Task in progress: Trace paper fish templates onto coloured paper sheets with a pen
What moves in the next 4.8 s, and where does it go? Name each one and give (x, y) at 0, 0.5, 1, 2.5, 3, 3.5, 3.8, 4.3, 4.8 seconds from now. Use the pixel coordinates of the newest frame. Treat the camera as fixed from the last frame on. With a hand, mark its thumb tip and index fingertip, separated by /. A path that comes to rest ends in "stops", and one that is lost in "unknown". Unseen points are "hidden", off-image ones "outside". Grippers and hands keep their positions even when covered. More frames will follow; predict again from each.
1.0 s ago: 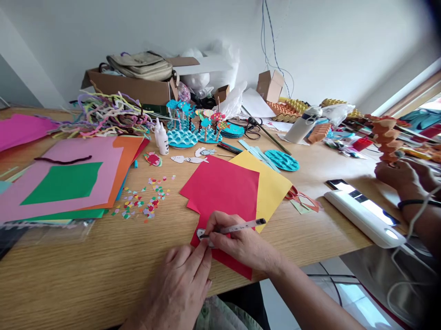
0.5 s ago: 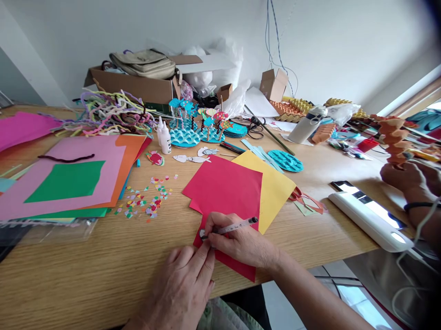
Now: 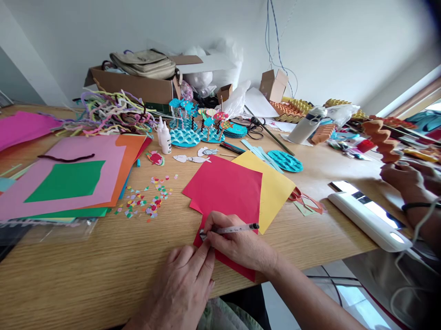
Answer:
pen with black tip: (231, 229) (230, 227) (243, 224) (252, 270) (253, 275) (252, 274) (255, 277) (263, 284) (268, 278)
white paper fish template: (203, 235) (203, 235) (203, 235) (219, 244) (221, 243) (219, 247) (213, 246) (195, 259) (184, 260)
left hand: (207, 271)/(216, 250) (205, 270)/(217, 249) (203, 270)/(214, 251) (202, 243)/(209, 243) (208, 249)/(216, 243) (204, 251)/(213, 248) (186, 253)/(205, 244) (174, 264)/(194, 259) (179, 246)/(195, 259)
right hand: (210, 236)/(206, 237) (211, 231)/(210, 236) (218, 224)/(218, 229) (239, 249)/(233, 244) (237, 250)/(233, 243) (234, 255)/(234, 245) (234, 272)/(237, 248) (245, 269)/(243, 252) (248, 265)/(244, 251)

